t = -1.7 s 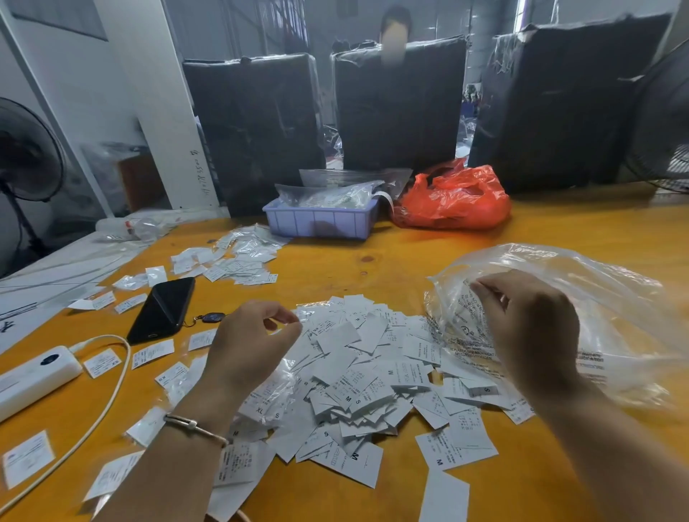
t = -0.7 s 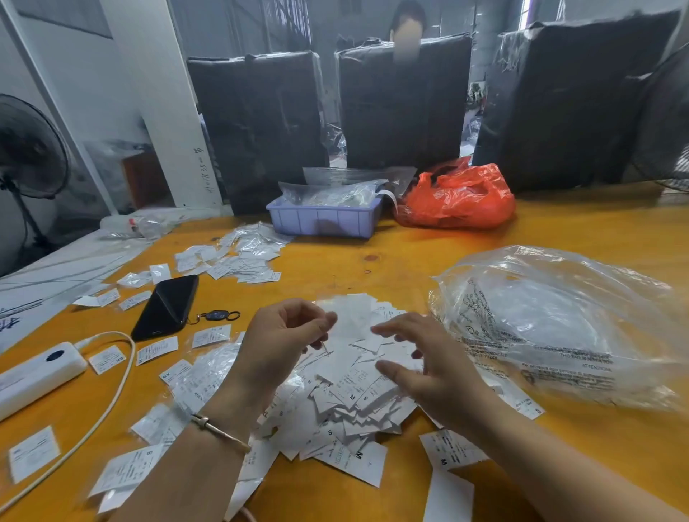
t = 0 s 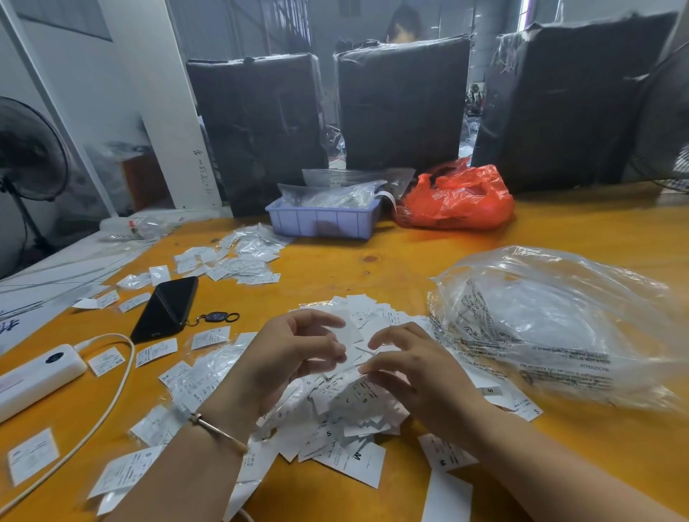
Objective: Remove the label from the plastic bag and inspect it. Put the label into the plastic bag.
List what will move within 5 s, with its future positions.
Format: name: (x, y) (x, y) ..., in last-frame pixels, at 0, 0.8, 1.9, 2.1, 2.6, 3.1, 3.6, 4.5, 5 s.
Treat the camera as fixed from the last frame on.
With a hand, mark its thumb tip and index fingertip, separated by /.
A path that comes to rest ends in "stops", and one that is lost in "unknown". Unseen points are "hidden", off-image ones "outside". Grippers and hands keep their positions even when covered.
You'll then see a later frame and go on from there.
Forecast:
white printed label: (361, 361) (388, 382) (407, 371) (397, 375) (434, 288) (418, 306) (406, 329) (365, 345) (349, 372)
small clear plastic bag: (350, 344) (371, 366) (375, 364) (374, 367) (373, 331) (375, 333) (375, 343) (363, 348) (355, 362)
left hand: (344, 352)/(345, 329) (384, 361)/(376, 376) (393, 379)/(387, 384) (383, 381)/(380, 388) (374, 349)/(370, 351) (376, 351)/(371, 349) (376, 355)/(373, 354) (369, 340)/(371, 343) (354, 334)/(359, 332)
right hand: (365, 368)/(356, 366) (376, 348)/(369, 348) (390, 351)/(389, 356) (384, 355)/(378, 355) (436, 300)/(465, 247) (424, 314)/(440, 261) (417, 322)/(406, 288) (382, 341)/(382, 312) (388, 339)/(386, 342)

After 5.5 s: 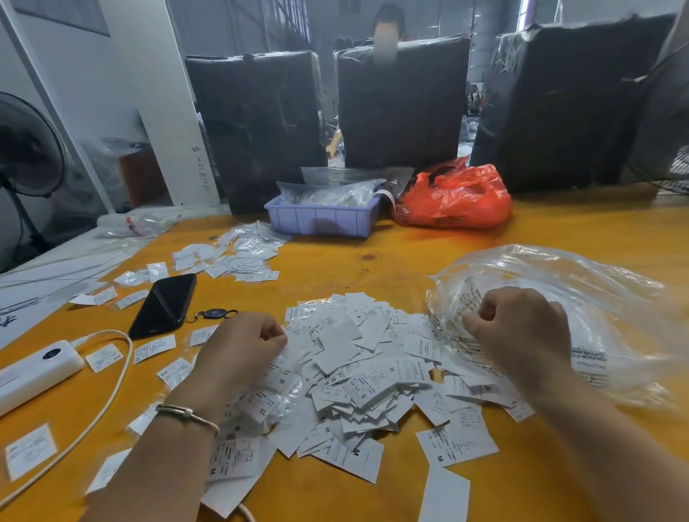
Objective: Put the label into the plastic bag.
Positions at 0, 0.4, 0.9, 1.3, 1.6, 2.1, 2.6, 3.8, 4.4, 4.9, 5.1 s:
white printed label: (372, 382) (372, 382) (372, 382) (372, 382) (372, 382) (369, 384) (366, 385) (378, 356) (426, 289) (396, 310) (396, 318)
small clear plastic bag: hidden hidden hidden hidden (492, 303) (378, 358) (341, 326) (367, 339) (372, 350) stops
left hand: (285, 331)/(287, 339) (284, 324)/(280, 316) (317, 325)/(321, 324) (323, 328)/(328, 328) (325, 329)/(329, 328) (383, 370)/(387, 331) (347, 326)/(337, 327) (366, 355)/(369, 325) (373, 352)/(373, 353) stops
right hand: (472, 310)/(481, 324) (503, 322)/(506, 316) (521, 325)/(514, 314) (509, 313)/(501, 309) (499, 297)/(502, 303) (383, 370)/(380, 369) (369, 390)/(361, 354) (374, 347)/(369, 350) (433, 297)/(439, 245) (404, 316)/(404, 277) (405, 320)/(401, 300)

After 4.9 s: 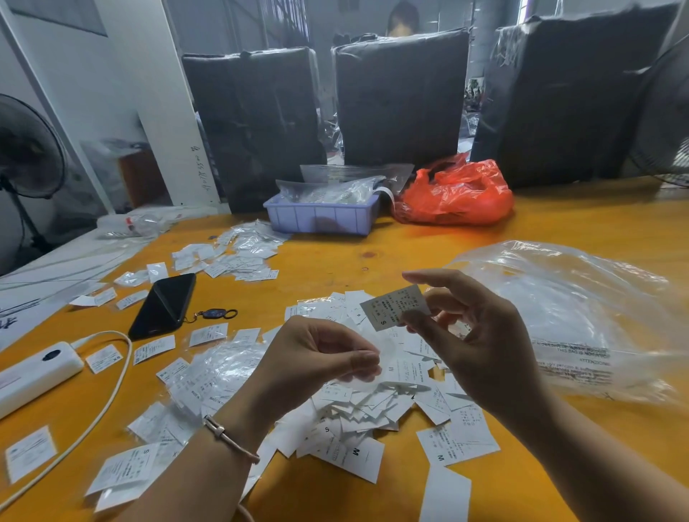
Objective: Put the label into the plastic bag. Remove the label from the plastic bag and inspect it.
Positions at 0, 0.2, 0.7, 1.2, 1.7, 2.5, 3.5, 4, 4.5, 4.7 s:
white printed label: (395, 308) (394, 316) (396, 330) (385, 351) (360, 375) (276, 377) hidden hidden hidden hidden
white printed label: hidden hidden hidden hidden hidden (402, 371) (406, 370) (407, 369) (411, 365) (416, 358)
small clear plastic bag: (375, 350) (374, 350) (374, 352) (374, 365) (360, 372) (276, 377) hidden hidden hidden hidden
small clear plastic bag: hidden hidden hidden hidden hidden hidden (375, 359) (350, 338) (353, 342) (357, 339)
left hand: (378, 356)/(376, 353) (375, 353)/(376, 350) (378, 355)/(379, 356) (381, 361)/(386, 364) (373, 349)/(379, 351) (276, 333)/(274, 349) (380, 367)/(380, 331) (351, 339)/(341, 348) (349, 349)/(354, 346) (355, 344)/(359, 345)
right hand: (403, 315)/(402, 274) (403, 319)/(399, 298) (426, 319)/(400, 319) (399, 339)/(374, 321) (375, 350)/(358, 338) (513, 320)/(509, 316) (384, 347)/(387, 356) (378, 385)/(377, 350) (396, 364)/(390, 362) (408, 358)/(390, 365)

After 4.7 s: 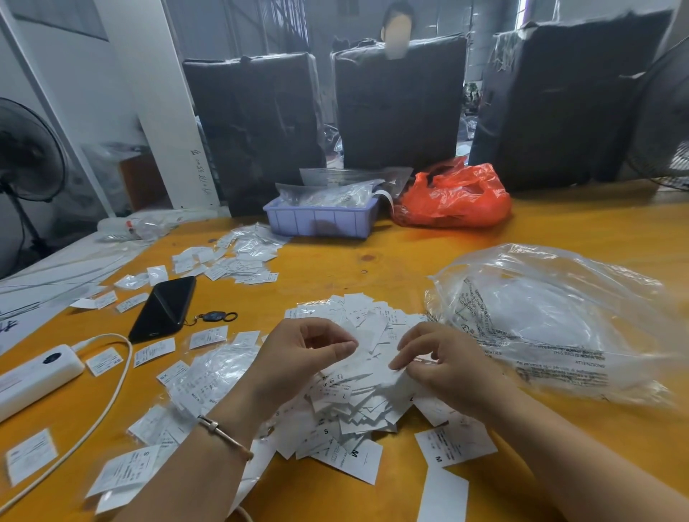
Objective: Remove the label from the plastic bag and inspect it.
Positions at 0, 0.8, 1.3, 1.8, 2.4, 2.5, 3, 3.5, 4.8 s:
white printed label: (415, 361) (410, 332) (410, 326) (418, 300) (409, 310) (411, 310) (405, 317) (387, 342) (356, 369)
small clear plastic bag: (355, 341) (362, 344) (367, 344) (369, 334) (375, 342) (375, 341) (374, 344) (372, 356) (358, 365)
left hand: (354, 347)/(358, 348) (355, 348)/(360, 336) (361, 353)/(369, 333) (373, 351)/(355, 335) (379, 363)/(366, 333) (378, 361)/(365, 332) (378, 363)/(365, 332) (378, 359)/(372, 348) (372, 345)/(368, 345)
right hand: (406, 360)/(388, 367) (409, 345)/(399, 283) (411, 324)/(417, 260) (413, 315)/(441, 249) (403, 322)/(424, 256) (405, 321)/(424, 256) (402, 326)/(414, 265) (405, 332)/(380, 306) (373, 364)/(376, 331)

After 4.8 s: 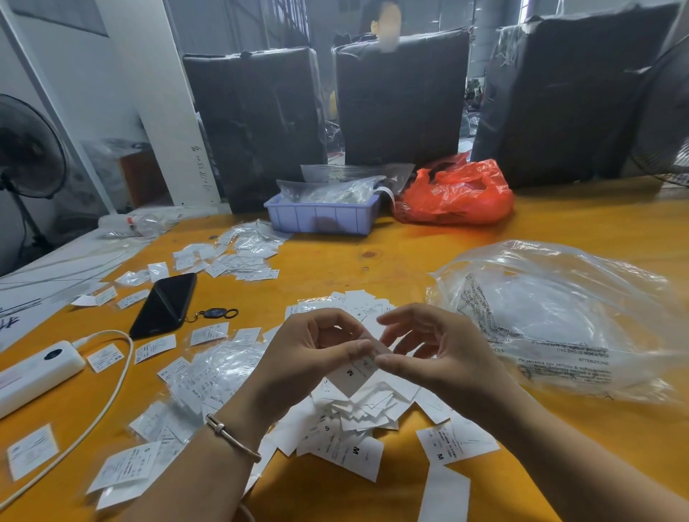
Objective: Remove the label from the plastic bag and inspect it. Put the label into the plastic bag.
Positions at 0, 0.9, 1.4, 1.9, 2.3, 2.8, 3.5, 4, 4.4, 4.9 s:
white printed label: (357, 366) (391, 329) (394, 332) (276, 344) hidden hidden hidden hidden hidden hidden
white printed label: hidden hidden hidden (351, 370) (351, 370) (351, 370) (349, 365) (342, 358) (331, 348) (337, 325)
small clear plastic bag: (360, 362) (384, 331) (385, 334) (276, 344) hidden hidden hidden hidden hidden hidden
left hand: (374, 342)/(369, 342) (365, 337)/(373, 348) (361, 329)/(369, 334) (256, 325)/(258, 344) (251, 341)/(249, 333) (324, 333)/(329, 317) (352, 354)/(353, 352) (352, 350)/(353, 345) (340, 322)/(339, 327) (333, 329)/(343, 293)
right hand: (374, 361)/(377, 328) (397, 333)/(401, 298) (393, 340)/(401, 295) (483, 300)/(469, 289) (508, 321)/(508, 318) (495, 319)/(500, 321) (520, 323)/(501, 318) (511, 316)/(506, 293) (522, 315)/(507, 292) (522, 303)/(506, 301)

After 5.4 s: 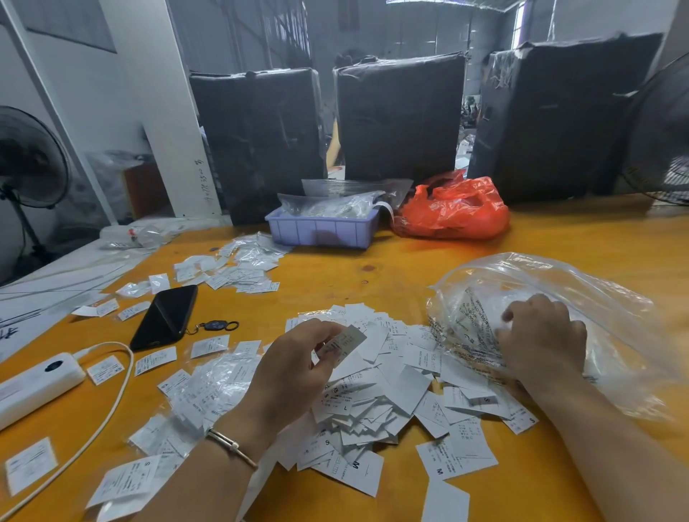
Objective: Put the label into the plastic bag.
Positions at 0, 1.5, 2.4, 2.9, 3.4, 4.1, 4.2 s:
white printed label: (340, 346) (376, 357) (381, 364) (411, 322) (409, 321) (418, 346) (418, 326)
small clear plastic bag: hidden (387, 364) (377, 367) (358, 345) (361, 349) (357, 333) (357, 336)
left hand: (334, 348)/(347, 326) (372, 363)/(380, 360) (377, 370)/(385, 367) (356, 334)/(369, 348) (360, 347)/(349, 319) (344, 338)/(354, 325) (350, 333)/(353, 327)
right hand: (508, 322)/(512, 314) (391, 354)/(379, 326) (394, 341)/(398, 284) (416, 320)/(417, 324) (422, 336)/(412, 329) (423, 332)/(414, 322) (424, 332)/(418, 330)

